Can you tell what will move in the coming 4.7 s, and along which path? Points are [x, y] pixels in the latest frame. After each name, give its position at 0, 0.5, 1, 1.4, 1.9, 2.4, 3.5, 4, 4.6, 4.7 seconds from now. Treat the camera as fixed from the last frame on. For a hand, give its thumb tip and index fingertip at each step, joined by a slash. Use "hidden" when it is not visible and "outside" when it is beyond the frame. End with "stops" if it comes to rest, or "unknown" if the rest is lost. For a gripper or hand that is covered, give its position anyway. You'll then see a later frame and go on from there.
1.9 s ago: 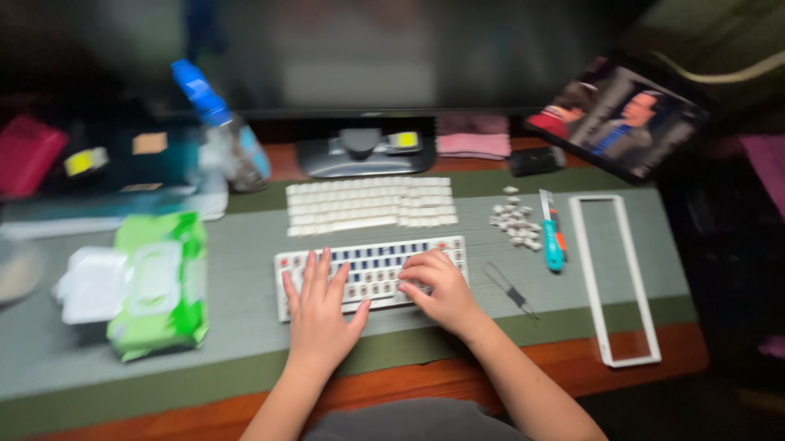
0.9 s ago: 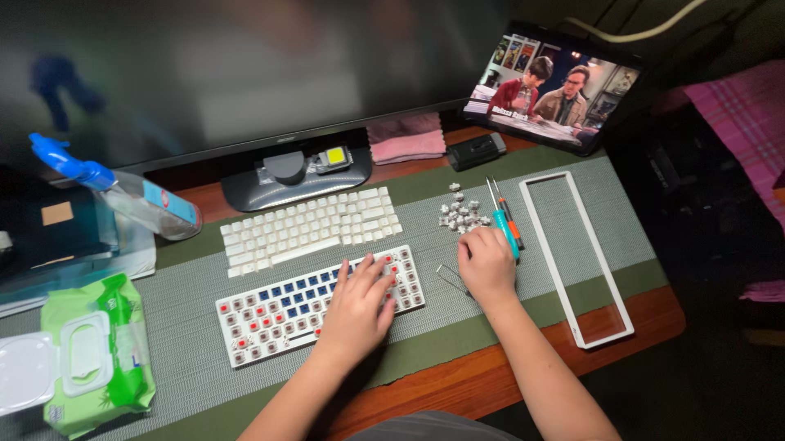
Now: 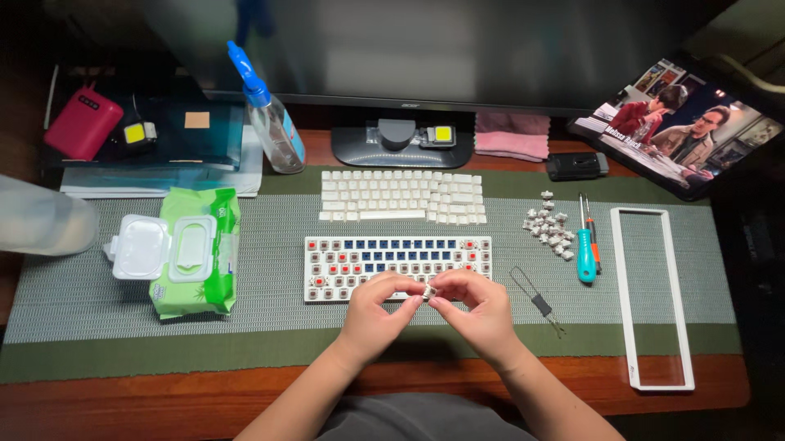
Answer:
small white keyboard switch: [428, 292] [419, 285] [404, 259] hidden hidden hidden hidden hidden hidden hidden
small white keyboard switch: hidden hidden hidden hidden hidden hidden hidden hidden [502, 250] [477, 266]
left hand: [418, 299]/[420, 290] [386, 285]/[389, 278] [367, 275]/[355, 251] [371, 280]/[359, 250] [370, 278]/[359, 249] [371, 279]/[359, 249] [455, 273]/[456, 247] [461, 274]/[463, 249] [445, 279]/[446, 255] [445, 287]/[449, 261]
right hand: [433, 300]/[433, 285] [428, 285]/[424, 280] [408, 267]/[409, 253] [386, 268]/[380, 263] [385, 270]/[380, 265] [383, 268]/[381, 262] [522, 252]/[528, 235] [535, 247]/[528, 230] [506, 253]/[510, 236] [488, 264]/[486, 247]

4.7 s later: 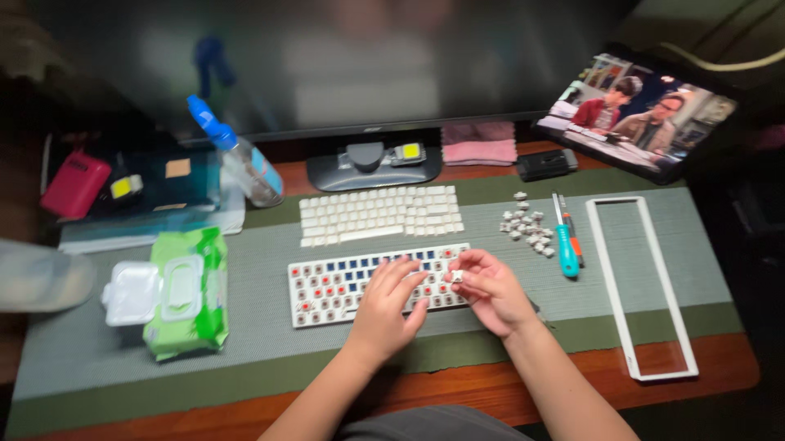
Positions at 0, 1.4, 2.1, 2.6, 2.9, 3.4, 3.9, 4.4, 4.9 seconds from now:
small white keyboard switch: [456, 277] [366, 315] hidden hidden hidden hidden hidden hidden hidden
small white keyboard switch: hidden hidden hidden hidden hidden hidden hidden [468, 283] [422, 292]
left hand: [423, 301]/[422, 276] [361, 315]/[373, 314] [345, 311]/[331, 284] [344, 311]/[331, 284] [348, 314]/[335, 287] [428, 292]/[432, 271] [452, 292]/[457, 275] [455, 302]/[453, 276] [418, 300]/[415, 285]
right hand: [466, 274]/[463, 258] [369, 319]/[365, 309] [353, 289]/[352, 284] [353, 289]/[353, 286] [362, 294]/[357, 285] [493, 271]/[493, 262] [538, 254]/[539, 247] [480, 280]/[476, 280] [440, 292]/[433, 291]

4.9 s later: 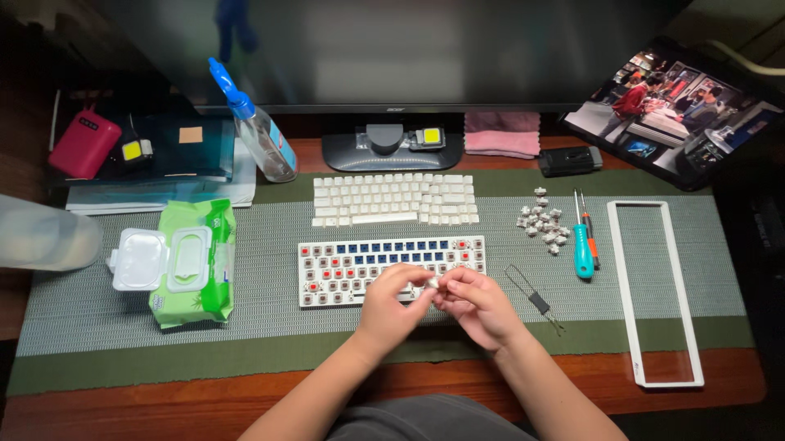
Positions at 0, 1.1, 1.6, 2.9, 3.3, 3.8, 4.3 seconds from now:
small white keyboard switch: [434, 283] [427, 305] [453, 251] hidden hidden hidden hidden
left hand: [431, 292]/[429, 276] [422, 306]/[427, 274] [421, 303]/[412, 267] [418, 301]/[414, 265] [431, 293]/[430, 265] [440, 289]/[441, 266] [447, 293]/[448, 273]
right hand: [452, 284]/[444, 283] [435, 310]/[426, 305] [457, 256]/[458, 244] [444, 260]/[443, 254] [533, 252]/[534, 243] [537, 251]/[538, 241] [464, 275]/[452, 271]

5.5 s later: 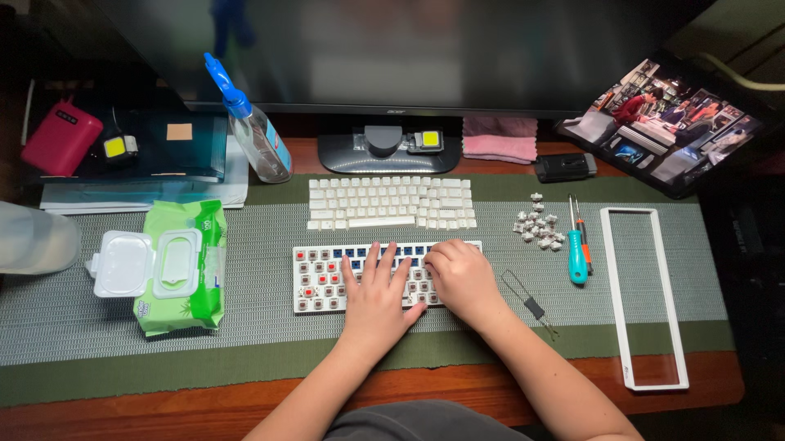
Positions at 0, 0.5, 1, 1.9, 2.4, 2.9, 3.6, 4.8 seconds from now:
small white keyboard switch: hidden hidden hidden [493, 273] [441, 294] [432, 300] [427, 277] hidden
left hand: [422, 307]/[405, 260] [422, 306]/[405, 260] [426, 289]/[420, 263] [456, 300]/[461, 274] [439, 303]/[442, 286] [433, 310]/[430, 297] [411, 295]/[408, 275] [410, 295]/[408, 267]
right hand: [429, 266]/[429, 261] [426, 263]/[426, 262] [501, 256]/[501, 247] [500, 277]/[511, 265] [453, 302]/[451, 290] [439, 308]/[437, 297] [434, 282]/[434, 273] [424, 270]/[421, 262]

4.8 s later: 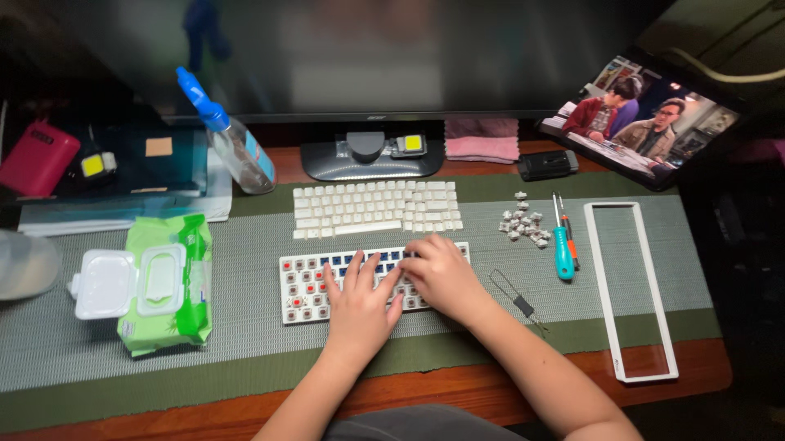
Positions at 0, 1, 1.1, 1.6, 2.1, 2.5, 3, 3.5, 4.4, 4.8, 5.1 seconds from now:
small white keyboard switch: hidden [479, 251] [459, 267] [397, 299] [403, 277] hidden hidden hidden hidden hidden hidden
small white keyboard switch: hidden hidden hidden hidden hidden hidden hidden hidden [475, 246] [414, 290] [390, 295]
left hand: [398, 298]/[395, 270] [421, 294]/[425, 274] [430, 299]/[431, 275] [398, 310]/[392, 292] [384, 305]/[373, 281] [385, 307]/[371, 277] [382, 304]/[371, 276] [395, 298]/[388, 275] [414, 297]/[411, 276] [415, 305]/[412, 281] [387, 305]/[384, 291]
right hand: [410, 272]/[407, 265] [481, 253]/[484, 250] [469, 267]/[465, 262] [409, 301]/[402, 292] [406, 282]/[407, 275] [391, 274]/[391, 269] [390, 271]/[391, 269] [467, 244]/[466, 237] [481, 247]/[475, 235] [424, 286]/[409, 281] [404, 300]/[395, 290]

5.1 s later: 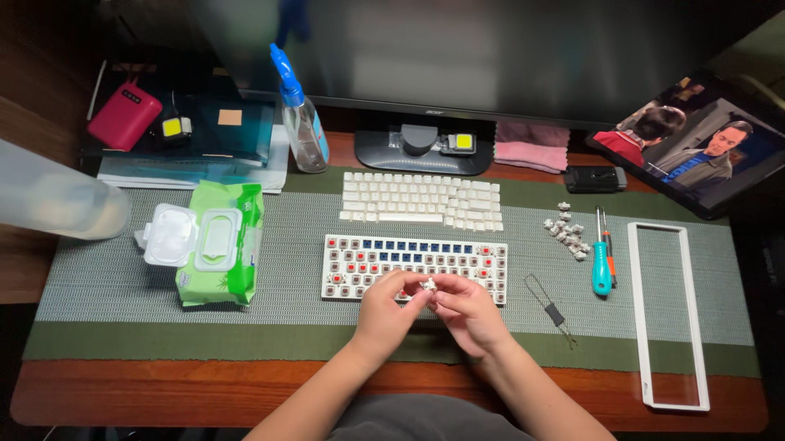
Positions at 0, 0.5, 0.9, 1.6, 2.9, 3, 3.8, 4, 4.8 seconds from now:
small white keyboard switch: hidden hidden hidden hidden hidden hidden [485, 282] [456, 287] hidden
left hand: [427, 295]/[426, 281] [416, 295]/[415, 277] [418, 297]/[408, 262] [419, 295]/[408, 261] [471, 277]/[474, 252] [472, 276]/[476, 252] [478, 300]/[479, 268] [453, 294]/[452, 281] [401, 294]/[390, 264]
right hand: [441, 293]/[433, 282] [436, 277]/[441, 272] [427, 262]/[430, 258] [427, 261]/[431, 261] [557, 241]/[561, 229] [556, 239]/[559, 228] [499, 281]/[493, 274] [465, 286]/[458, 276] [418, 258]/[420, 253]

